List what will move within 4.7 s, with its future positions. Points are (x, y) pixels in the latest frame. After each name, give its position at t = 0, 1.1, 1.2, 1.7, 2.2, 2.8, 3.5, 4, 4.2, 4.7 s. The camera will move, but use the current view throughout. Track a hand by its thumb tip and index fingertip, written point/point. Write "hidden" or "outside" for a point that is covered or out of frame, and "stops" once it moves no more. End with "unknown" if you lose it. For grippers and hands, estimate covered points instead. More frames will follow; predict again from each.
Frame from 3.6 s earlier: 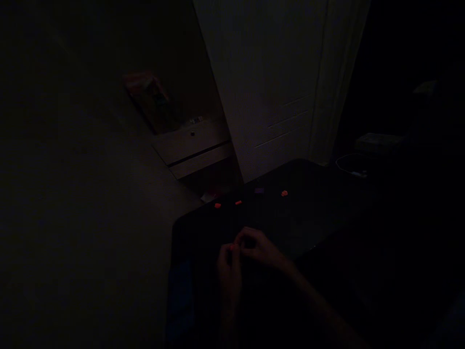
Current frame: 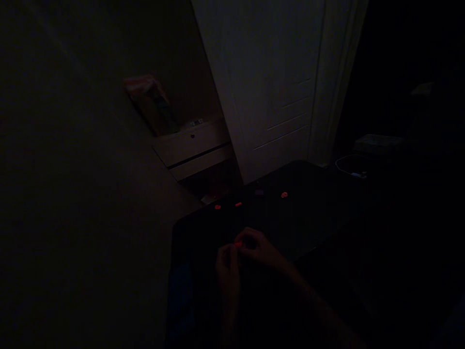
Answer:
right hand: (236, 248)/(236, 243) (237, 243)/(238, 241) (237, 244)/(238, 241) (238, 242)/(238, 239) (237, 242)/(238, 239) stops

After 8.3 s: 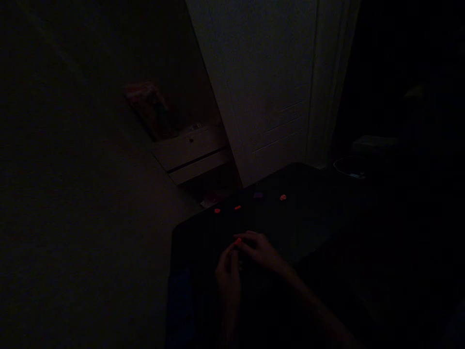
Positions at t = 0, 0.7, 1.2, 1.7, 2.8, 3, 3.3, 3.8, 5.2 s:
right hand: (237, 242)/(232, 238) (237, 241)/(232, 240) (236, 245)/(230, 244) (239, 242)/(234, 242) (236, 247)/(233, 243) (238, 247)/(233, 243) (239, 246)/(235, 243) (240, 245)/(237, 247) (241, 244)/(237, 248)

